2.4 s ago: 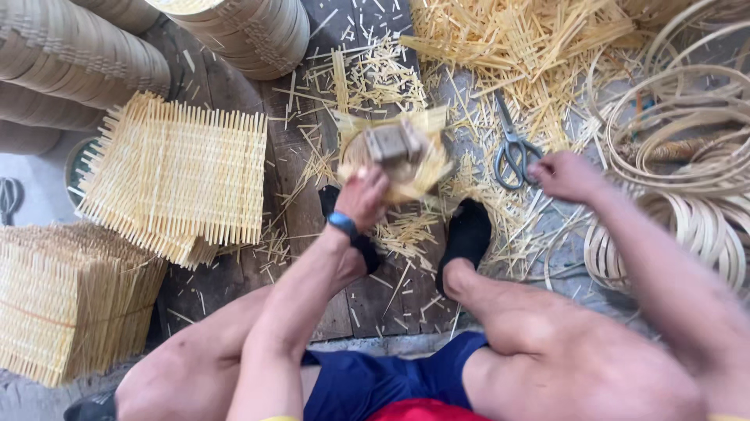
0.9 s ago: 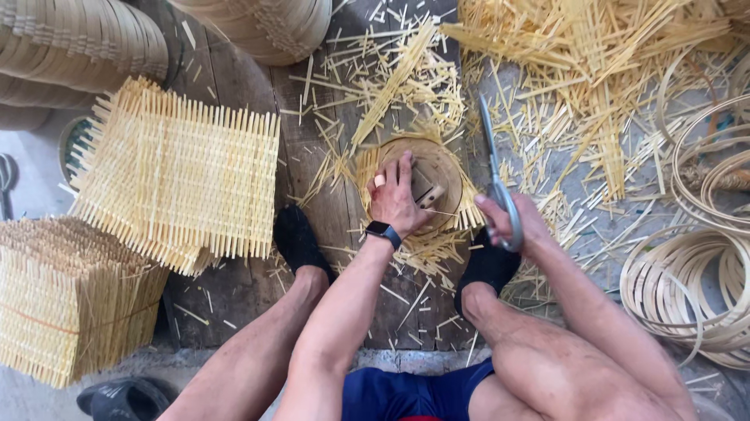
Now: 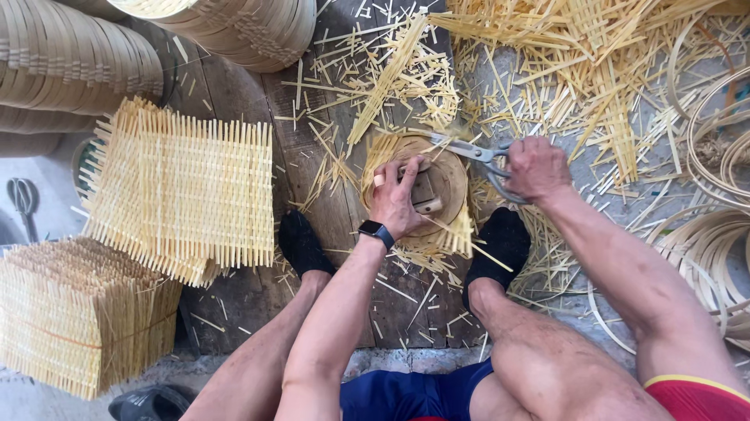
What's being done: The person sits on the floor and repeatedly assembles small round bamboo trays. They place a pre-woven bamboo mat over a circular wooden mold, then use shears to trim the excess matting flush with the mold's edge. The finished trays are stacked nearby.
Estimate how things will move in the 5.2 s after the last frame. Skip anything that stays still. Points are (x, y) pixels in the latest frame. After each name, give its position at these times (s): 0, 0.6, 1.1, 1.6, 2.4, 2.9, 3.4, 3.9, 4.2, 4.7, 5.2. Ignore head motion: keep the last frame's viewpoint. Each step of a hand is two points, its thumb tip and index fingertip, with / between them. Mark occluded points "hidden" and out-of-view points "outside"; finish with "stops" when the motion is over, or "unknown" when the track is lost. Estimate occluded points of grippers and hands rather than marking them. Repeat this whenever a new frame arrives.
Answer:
large grey metal shears: (484, 156) (490, 157) (487, 154) (483, 150) (484, 154) (486, 150) (475, 148) (473, 150) (474, 154) (537, 131) (529, 150)
round wooden mold with handle: (422, 187) (419, 191) (426, 196) (424, 192) (422, 196) (418, 194) (420, 191) (423, 193) (425, 195) (424, 196) (427, 202)
left hand: (432, 215)/(422, 156) (441, 210)/(394, 158) (417, 221)/(433, 162) (453, 206)/(380, 179) (426, 235)/(419, 163) (441, 213)/(399, 160) (454, 190)/(400, 165) (452, 208)/(423, 161) (448, 225)/(439, 172) (443, 227)/(445, 175) (450, 163)/(442, 147)
right hand: (511, 160)/(525, 154) (512, 166)/(531, 151) (510, 162)/(529, 153) (493, 169)/(519, 148) (511, 166)/(524, 160) (502, 165)/(527, 142) (494, 161)/(517, 140) (492, 161)/(521, 144) (504, 167)/(529, 146) (530, 135)/(553, 139) (528, 189)/(554, 165)

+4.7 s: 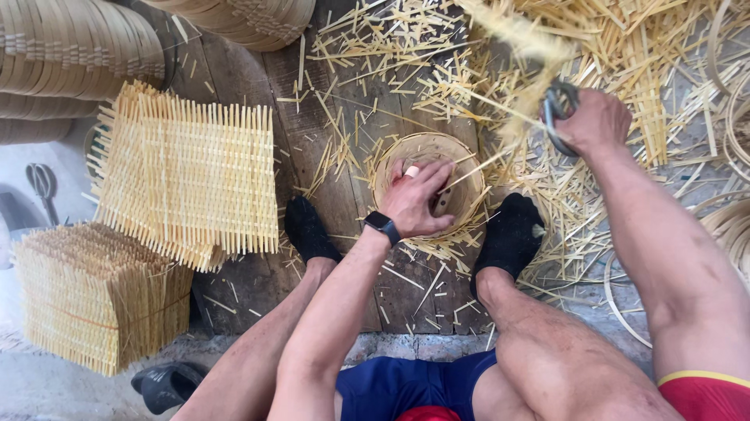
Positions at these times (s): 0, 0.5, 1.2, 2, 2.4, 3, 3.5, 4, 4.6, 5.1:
large grey metal shears: (553, 111) (544, 133) stops
round wooden mold with handle: (429, 184) (432, 191) (432, 191) (424, 190) (430, 162) (430, 169) (453, 181) (559, 157) (560, 154) (564, 152)
round woven bamboo tray: (429, 186) (428, 191) (430, 193) (424, 194) (432, 163) (429, 150) (412, 150) (387, 160) outside outside
left hand: (447, 218)/(449, 163) (456, 149)/(448, 132) (462, 150)/(453, 133) (381, 164)/(381, 162) (391, 193)/(396, 195) (400, 194)/(394, 157) (358, 158)/(371, 149) (439, 172)/(404, 141) (235, 34)/(250, 12) outside
right hand: (544, 117)/(570, 121) (541, 175)/(570, 150) (472, 181)/(481, 182) (472, 197)/(476, 188) (463, 197)/(463, 199) (453, 178)/(432, 165) (488, 183)/(454, 168) (536, 168)/(613, 125) (540, 166)/(618, 120) (543, 166)/(620, 119)

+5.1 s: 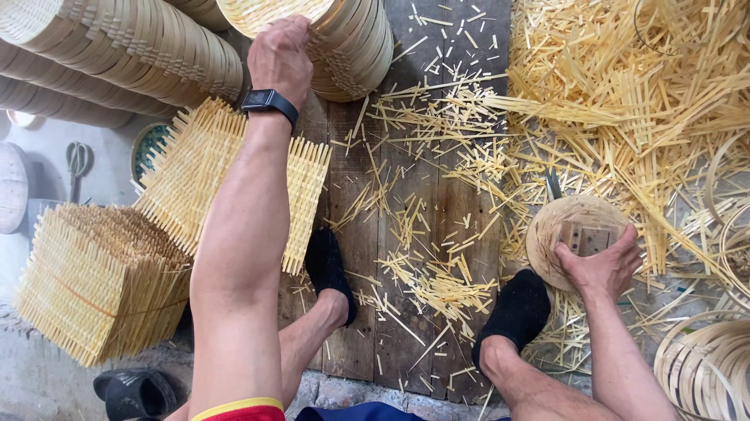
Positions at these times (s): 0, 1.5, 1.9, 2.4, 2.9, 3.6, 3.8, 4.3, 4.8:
round wooden mold with handle: (580, 242) (438, 219) hidden hidden hidden hidden hidden hidden hidden
round woven bamboo tray: (279, 6) hidden hidden hidden outside outside outside outside hidden
square woven bamboo mat: (240, 187) (255, 185) (447, 212) (440, 218) (438, 214) (440, 222) stops
thin bamboo hoop: hidden hidden hidden hidden hidden outside outside (603, 245) (474, 239)
left hand: (292, 35)/(303, 30) (311, 212)/(289, 181) (423, 274)/(449, 252) (389, 222)/(383, 214) (378, 216)/(361, 200) (349, 199)/(331, 186) (342, 194)/(326, 182) (470, 214)/(493, 202) (379, 195)/(402, 208)
right hand: (559, 250)/(632, 226) (500, 222)/(499, 222) (501, 221)/(494, 216) (483, 236)/(491, 226) (649, 244)/(670, 239) (716, 283)/(738, 288) outside outside (581, 191)/(554, 220)

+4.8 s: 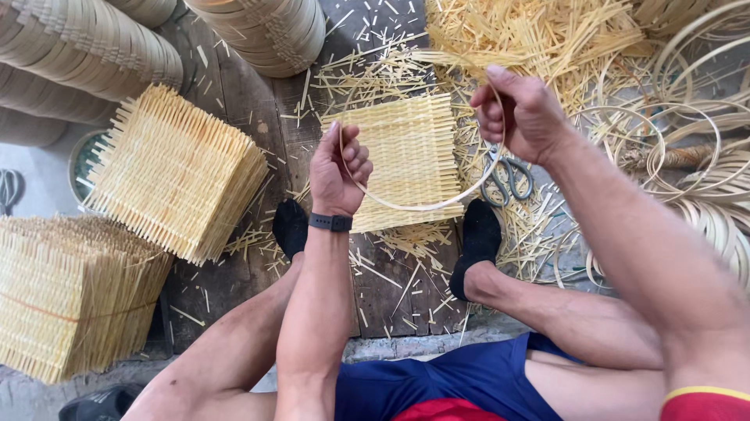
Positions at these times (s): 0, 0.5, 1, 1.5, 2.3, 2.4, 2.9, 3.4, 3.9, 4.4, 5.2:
square woven bamboo mat: (396, 161) (396, 161) (396, 161) (396, 161) (396, 161) (396, 161) (407, 151) (406, 148) (402, 141) (399, 160) (396, 167)
thin bamboo hoop: (422, 140) (396, 140) (387, 164) (393, 164) (395, 171) (398, 173) (410, 169) (408, 167) (405, 162) (400, 167) (399, 173)
left hand: (331, 126)/(354, 133) (321, 139)/(338, 144) (338, 174)/(331, 168) (346, 175)/(336, 168) (351, 177)/(343, 173) (353, 182)/(345, 176) (393, 127)/(392, 120) (394, 123)/(392, 115) (390, 118)/(389, 113) (392, 113)/(385, 130) (350, 140)/(339, 143)
right hand: (492, 68)/(480, 101) (456, 111)/(452, 117) (431, 150)/(433, 143) (441, 154)/(444, 150) (442, 163)/(447, 152) (433, 169)/(445, 144) (402, 214)/(382, 173) (398, 210)/(380, 173) (399, 208)/(384, 167) (415, 118)/(413, 124) (365, 126)/(383, 129)

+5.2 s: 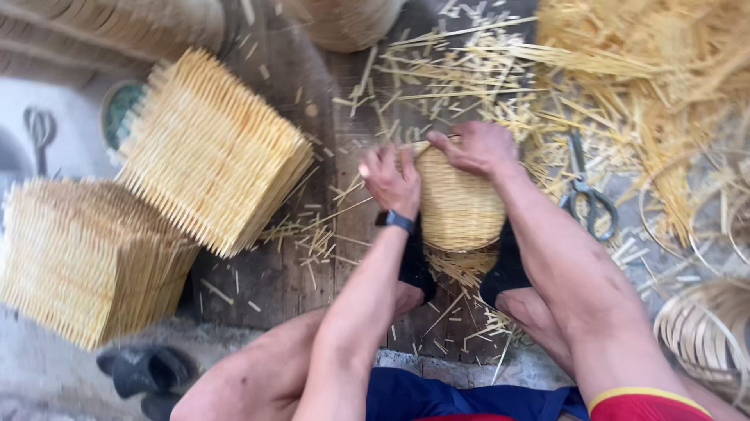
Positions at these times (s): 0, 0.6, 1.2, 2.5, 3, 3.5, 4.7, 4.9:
large grey metal shears: (581, 187) (581, 187) (581, 187) (579, 202) (511, 210) (530, 188) (538, 180) (540, 177)
round wooden mold with handle: hidden hidden hidden (464, 184) (455, 188) (471, 188) (478, 200) (482, 202)
square woven bamboo mat: (457, 196) (449, 196) (464, 202) (469, 188) (458, 191) (474, 191) (478, 201) (485, 202)
left hand: (409, 147)/(395, 147) (409, 162)/(399, 163) (423, 164)/(401, 150) (483, 206)/(442, 155) (471, 217)/(449, 156) (497, 210)/(461, 155) (462, 222)/(483, 162) (459, 221)/(492, 164)
right hand: (430, 136)/(448, 135) (409, 138)/(434, 127) (430, 149)/(443, 128) (555, 236)/(565, 225) (494, 230)/(504, 243) (529, 212)/(564, 201) (560, 195)/(576, 188) (547, 198)/(575, 188)

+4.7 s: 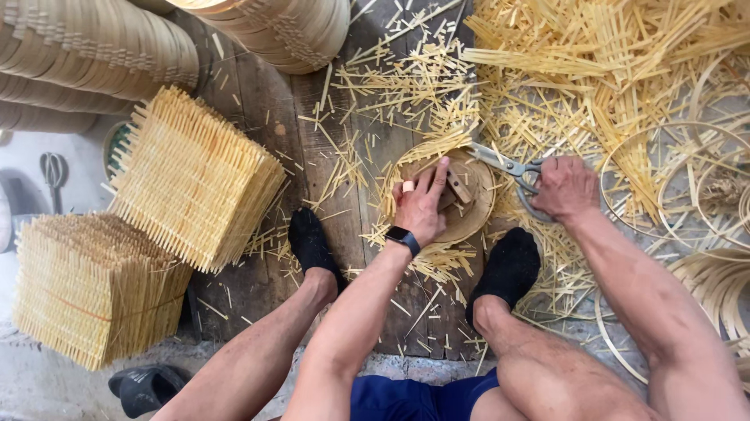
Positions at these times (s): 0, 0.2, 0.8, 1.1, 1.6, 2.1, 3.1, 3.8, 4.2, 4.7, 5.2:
large grey metal shears: (514, 170) (516, 166) (506, 170) (503, 170) (503, 175) (513, 183) (498, 167) (509, 160) (577, 143) (565, 145) (565, 145)
round wooden mold with handle: (445, 195) (447, 197) (439, 199) (444, 204) (435, 203) (433, 202) (437, 205) (430, 202) (439, 215) (439, 215) (431, 217)
square woven bamboo mat: (442, 195) (446, 196) (440, 198) (445, 203) (438, 202) (437, 201) (441, 204) (433, 201) (439, 214) (440, 215) (431, 217)
left hand: (436, 218)/(444, 157) (432, 217)/(451, 159) (464, 219)/(446, 172) (459, 234)/(458, 185) (444, 238)/(462, 195) (446, 239)/(449, 176) (473, 223)/(451, 172) (440, 239)/(459, 196) (436, 160)/(427, 155) (447, 164)/(443, 163) (393, 195)/(384, 192)
right hand: (536, 182)/(552, 174) (525, 187)/(551, 174) (536, 180)/(549, 174) (527, 188)/(547, 172) (533, 185)/(545, 194) (519, 178)/(540, 180) (517, 183)/(539, 164) (534, 171)/(546, 173) (539, 182)/(561, 168) (481, 199)/(486, 200) (479, 216)/(479, 215)

